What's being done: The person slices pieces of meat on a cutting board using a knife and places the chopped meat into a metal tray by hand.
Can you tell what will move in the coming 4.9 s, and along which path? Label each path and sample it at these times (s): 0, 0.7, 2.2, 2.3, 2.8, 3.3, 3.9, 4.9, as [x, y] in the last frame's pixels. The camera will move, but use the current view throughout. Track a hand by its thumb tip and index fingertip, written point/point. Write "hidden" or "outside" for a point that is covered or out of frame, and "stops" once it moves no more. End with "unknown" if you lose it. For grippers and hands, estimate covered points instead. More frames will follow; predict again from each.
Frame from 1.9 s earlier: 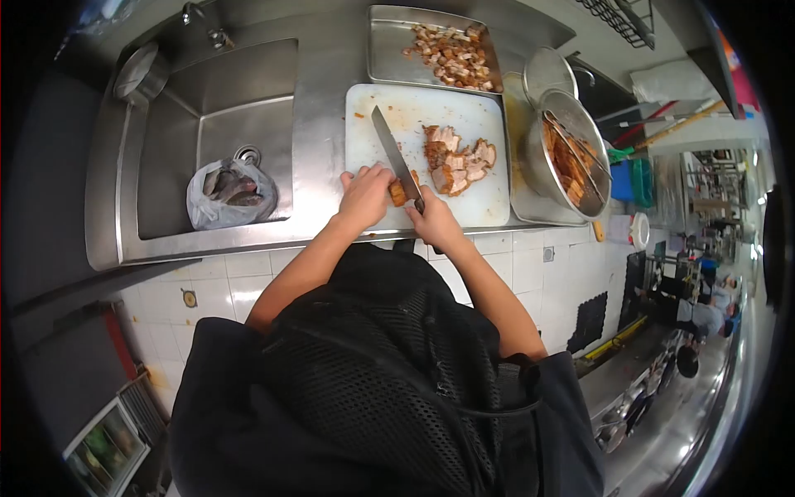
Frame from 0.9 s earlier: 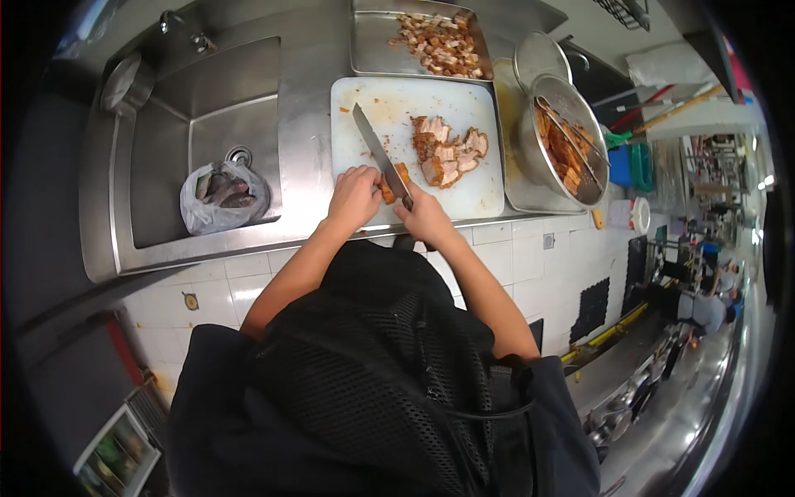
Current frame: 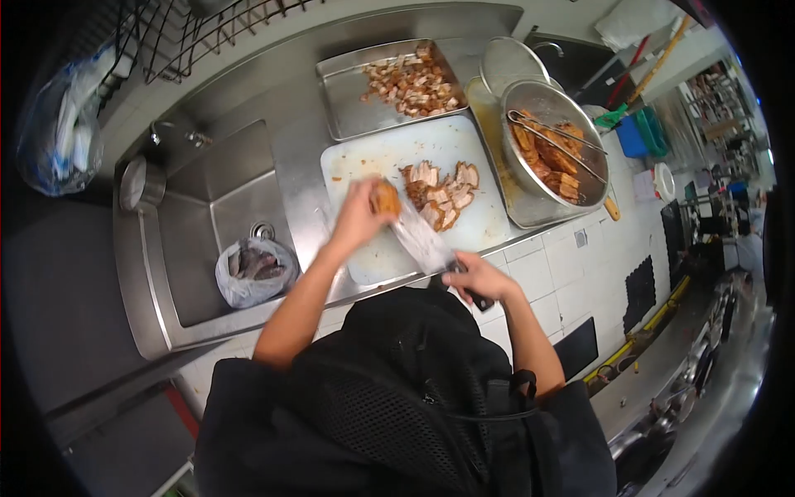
steel cleaver with dark handle: [430, 248] [495, 239] [411, 239] [399, 224] [455, 271] [490, 191] [483, 244] [409, 238]
browned pork belly piece: [385, 199] [365, 101] [365, 101] [365, 101] [365, 101] hidden hidden hidden
pork belly slice: [431, 215] [430, 215] [411, 235] [410, 235] [412, 238] [370, 107] stops
small dark pork piece: hidden hidden hidden hidden hidden hidden [389, 223] [387, 243]
left hand: [393, 215]/[378, 176] [439, 230]/[436, 207] [405, 247]/[396, 231] [403, 248]/[395, 232] [414, 252]/[415, 219] [400, 148]/[396, 122] [390, 220]/[380, 211] [375, 245]/[361, 232]
right hand: [443, 277]/[439, 265] [486, 291]/[493, 274] [439, 282]/[444, 266] [426, 267]/[433, 253] [474, 298]/[470, 294] [490, 234]/[497, 225] [483, 291]/[489, 277] [445, 284]/[452, 273]

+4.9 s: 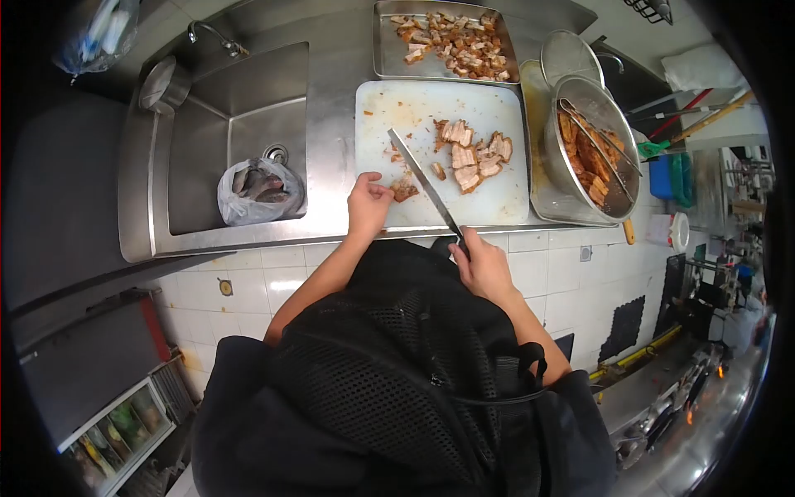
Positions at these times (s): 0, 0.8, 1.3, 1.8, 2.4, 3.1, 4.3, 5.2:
steel cleaver with dark handle: [429, 189] [417, 206] [446, 176] [426, 164] [424, 162] [439, 159] [418, 163] [415, 153]
small dark pork piece: [402, 190] [394, 195] [394, 197] [335, 193] [346, 191] hidden hidden hidden
left hand: [390, 189]/[379, 173] [386, 201]/[377, 183] [387, 198]/[392, 185] [330, 194]/[327, 190] [339, 190]/[339, 169] [378, 84]/[365, 66] [389, 171]/[378, 147] [473, 162]/[478, 134]
right hand: [453, 247]/[462, 238] [447, 248]/[457, 238] [458, 219]/[464, 197] [447, 221]/[446, 190] [443, 219]/[442, 186] [454, 212]/[460, 182] [443, 212]/[437, 195] [674, 363]/[687, 367]

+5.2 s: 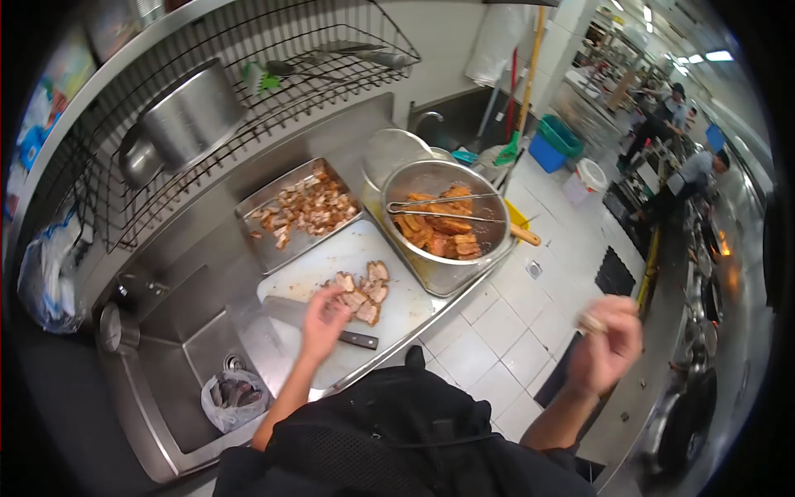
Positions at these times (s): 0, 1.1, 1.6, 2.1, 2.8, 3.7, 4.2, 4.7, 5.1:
steel cleaver with dark handle: [316, 322] [316, 322] [311, 318] [398, 298] [394, 295] [370, 338] [412, 326] [368, 339] [342, 323]
pork belly strip: hidden hidden hidden [341, 302] [337, 294] [285, 251] [281, 240] stops
large pork belly slice: hidden [340, 284] [340, 284] [340, 284] [340, 284] [340, 284] [332, 300] [330, 339] [333, 330]
left hand: [349, 308]/[340, 286] [322, 329]/[308, 311] [304, 344]/[293, 330] [349, 322]/[347, 310] [340, 302]/[327, 283] [285, 274]/[270, 260] [319, 309]/[331, 287] [332, 351]/[315, 324] [337, 346]/[319, 320]
right hand: [588, 323]/[601, 315] [391, 345]/[391, 336] [355, 345]/[345, 322] [409, 349]/[417, 325] [407, 346]/[413, 322] [407, 367]/[407, 357] [430, 367]/[433, 362] [401, 367]/[405, 357] [376, 354]/[376, 340]

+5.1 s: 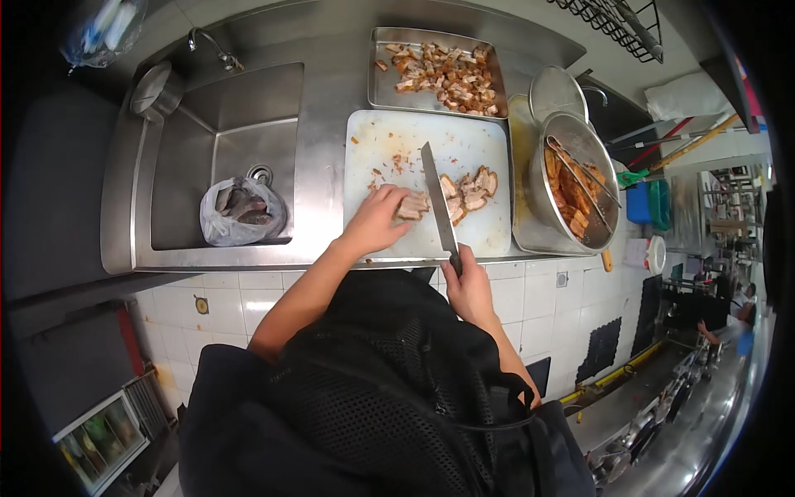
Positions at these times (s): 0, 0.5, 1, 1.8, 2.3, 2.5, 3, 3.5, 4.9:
steel cleaver with dark handle: [440, 207] [446, 234] [437, 221] [412, 186] [403, 194] [403, 193] [406, 210] [410, 193] [401, 196]
large pork belly slice: [412, 205] [409, 217] [406, 212] [404, 214] [405, 213] [407, 213] [405, 220] [408, 211] [391, 219]
left hand: [406, 224]/[406, 186] [406, 241]/[408, 205] [398, 236]/[391, 194] [393, 231]/[388, 200] [393, 233]/[390, 206] [395, 216]/[394, 196] [436, 170]/[446, 150] [394, 212]/[396, 196] [380, 227]/[381, 203]
right hand: [446, 260]/[454, 246] [452, 281]/[460, 264] [446, 270]/[454, 257] [420, 242]/[432, 236] [413, 244]/[425, 239] [414, 242]/[425, 235] [410, 251]/[419, 239] [414, 242]/[424, 232] [404, 244]/[415, 239]

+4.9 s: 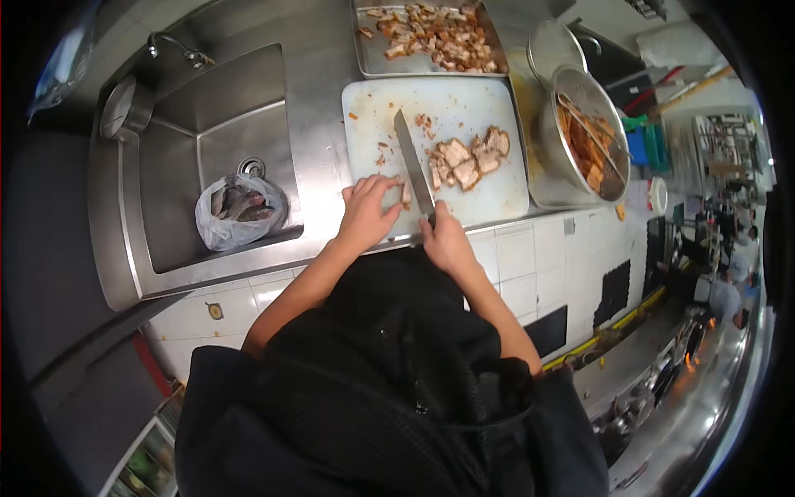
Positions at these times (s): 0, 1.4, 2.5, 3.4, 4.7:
steel cleaver with dark handle: [416, 169] [458, 197] [479, 212] [425, 153] [495, 179]
large pork belly slice: [407, 194] [427, 138] hidden hidden hidden
pork belly slice: [453, 153] [453, 153] [435, 177] [421, 179] hidden
left hand: [398, 204]/[395, 179] [421, 158]/[429, 117] [422, 194]/[428, 174] [410, 188]/[407, 167] [434, 166]/[436, 150]
right hand: [424, 218]/[435, 210] [470, 224]/[461, 219] [492, 265]/[496, 245] [440, 202]/[450, 195] [487, 224]/[490, 221]

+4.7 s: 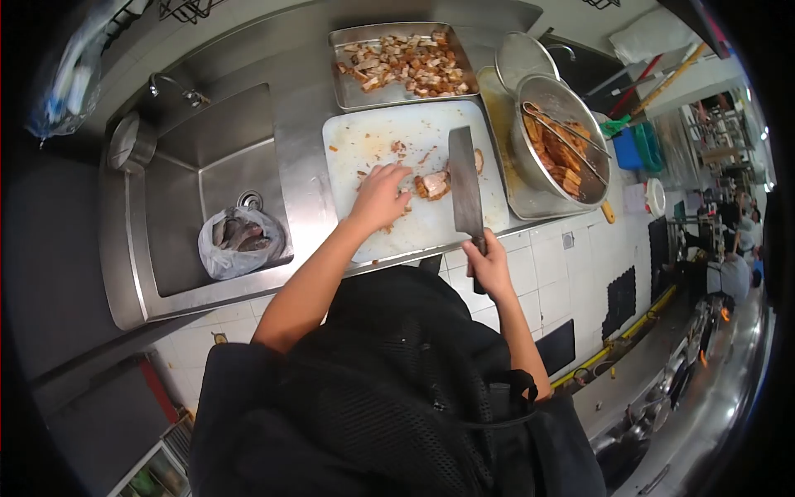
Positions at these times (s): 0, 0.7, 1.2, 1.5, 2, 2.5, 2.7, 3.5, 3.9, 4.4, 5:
steel cleaver with dark handle: [467, 195] [429, 250] [458, 150] [491, 209] [446, 168] [425, 171] [413, 182] [424, 170] [412, 192] [458, 239] [444, 141]
pork belly slice: hidden [405, 205] [385, 74] hidden hidden hidden hidden hidden hidden hidden hidden
pork belly slice: [432, 185] [432, 185] [432, 185] [429, 184] [411, 205] [413, 203] [413, 204] [413, 203] [412, 205] [406, 206] [381, 70]
left hand: [408, 189]/[409, 173] [392, 222]/[412, 191] [396, 105]/[388, 69] [429, 194]/[437, 160] [400, 221]/[391, 184] [403, 217]/[399, 190] [405, 217]/[399, 192] [401, 218]/[398, 197] [401, 221]/[398, 199] [411, 219]/[427, 183] [395, 78]/[386, 55]
right hand: [463, 239]/[466, 236] [444, 281]/[439, 279] [449, 197]/[455, 190] [479, 264]/[488, 250] [455, 234]/[463, 216] [439, 226]/[449, 218] [431, 237]/[442, 229] [437, 231]/[451, 224] [430, 235]/[442, 232] [465, 280]/[460, 274] [447, 178]/[453, 179]

